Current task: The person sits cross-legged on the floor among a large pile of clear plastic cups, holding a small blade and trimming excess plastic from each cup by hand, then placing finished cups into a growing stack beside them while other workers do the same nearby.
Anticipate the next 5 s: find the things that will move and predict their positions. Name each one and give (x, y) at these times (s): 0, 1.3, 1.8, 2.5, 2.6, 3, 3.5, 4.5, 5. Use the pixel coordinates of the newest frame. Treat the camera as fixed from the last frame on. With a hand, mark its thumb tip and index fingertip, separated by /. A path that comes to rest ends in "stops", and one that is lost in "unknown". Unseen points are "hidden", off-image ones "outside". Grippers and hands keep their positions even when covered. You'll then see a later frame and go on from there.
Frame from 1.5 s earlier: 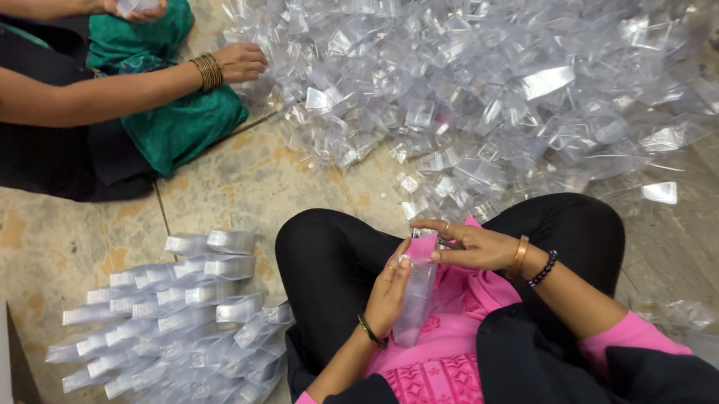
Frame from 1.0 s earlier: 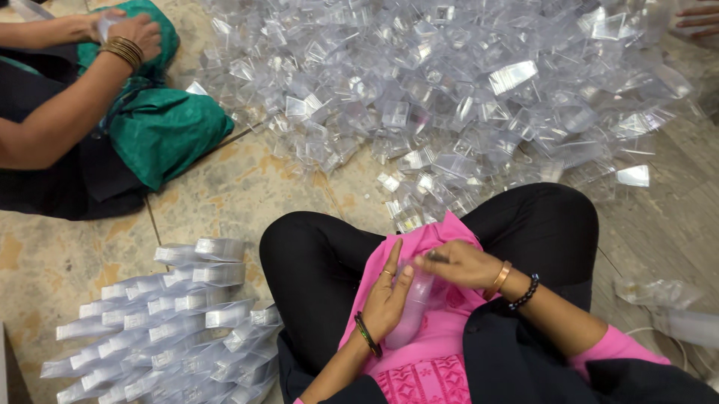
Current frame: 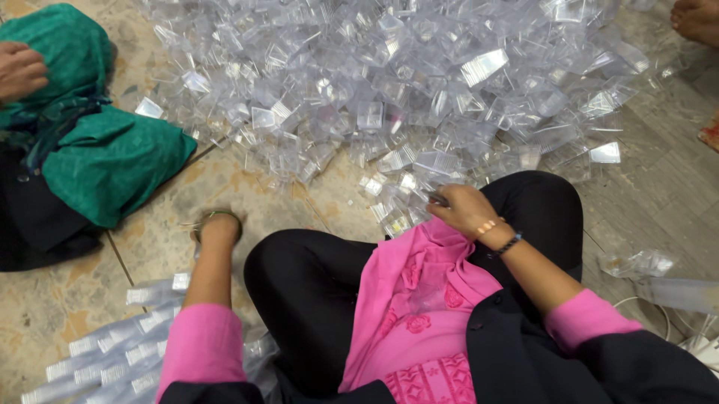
small dark metal blade: (438, 199) (439, 198) (433, 231) (365, 203) (347, 210) (355, 166) (357, 153) (412, 210) (378, 187)
small bunch of nested clear plastic cups: hidden (391, 223) (395, 234) (278, 201) (277, 188) (284, 193) (294, 201) (364, 212) (264, 208)
clear plastic cup: hidden hidden (374, 204) (356, 201) (344, 207) stops
left hand: (239, 216)/(224, 211) (404, 240)/(383, 214) (379, 225)/(392, 215) (290, 192)/(271, 183) (287, 183)/(279, 173) (328, 207)/(317, 189) (287, 187)/(289, 188) (361, 222)/(354, 198) (261, 213)/(241, 197)
right hand: (425, 208)/(435, 203) (423, 202)/(415, 199) (410, 250)/(398, 234) (365, 210)/(356, 201) (355, 216)/(348, 210) (344, 173)/(346, 167) (344, 159)/(346, 158) (390, 226)/(379, 214) (374, 190)/(365, 181)

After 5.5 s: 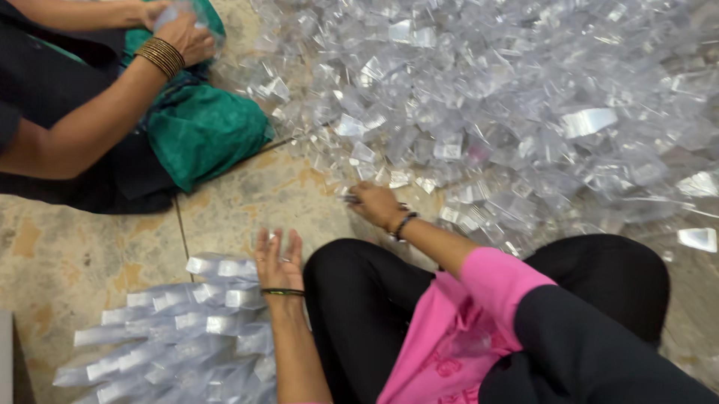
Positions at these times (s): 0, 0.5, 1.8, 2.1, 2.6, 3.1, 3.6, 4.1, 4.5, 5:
small dark metal blade: (353, 199) (364, 195) (450, 228) (427, 208) (412, 177) (372, 166) (411, 152) (453, 186) (400, 211) (411, 175)
small bunch of nested clear plastic cups: (277, 244) (341, 210) (408, 229) (327, 203) (347, 196) (343, 187) (356, 203) (376, 223) (346, 236) (354, 198)
left hand: (275, 240)/(263, 230) (344, 214)/(340, 193) (419, 243)/(399, 183) (338, 199)/(320, 182) (360, 185)/(353, 180) (358, 186)/(346, 183) (364, 191)/(359, 186) (363, 208)/(381, 202) (325, 218)/(344, 210) (345, 175)/(352, 179)
right hand: (350, 208)/(351, 195) (353, 200)/(357, 197) (427, 236)/(419, 224) (418, 213)/(414, 202) (412, 183)/(411, 166) (362, 181)/(356, 163) (392, 157)/(396, 158) (434, 195)/(432, 196) (401, 215)/(404, 209) (414, 172)/(401, 167)

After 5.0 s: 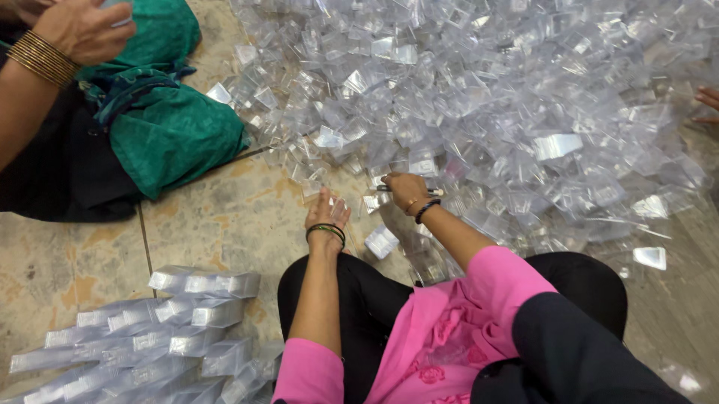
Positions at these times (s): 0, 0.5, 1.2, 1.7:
small dark metal blade: (389, 187) (403, 182) (351, 202) (385, 200)
small bunch of nested clear plastic cups: (331, 209) (363, 208) (317, 204) (357, 210)
left hand: (323, 186)/(329, 189) (365, 203)/(358, 193) (293, 198)/(302, 193) (335, 188)/(361, 190)
right hand: (392, 184)/(379, 179) (386, 192)/(382, 186) (352, 211)/(344, 200) (373, 208)/(371, 215)

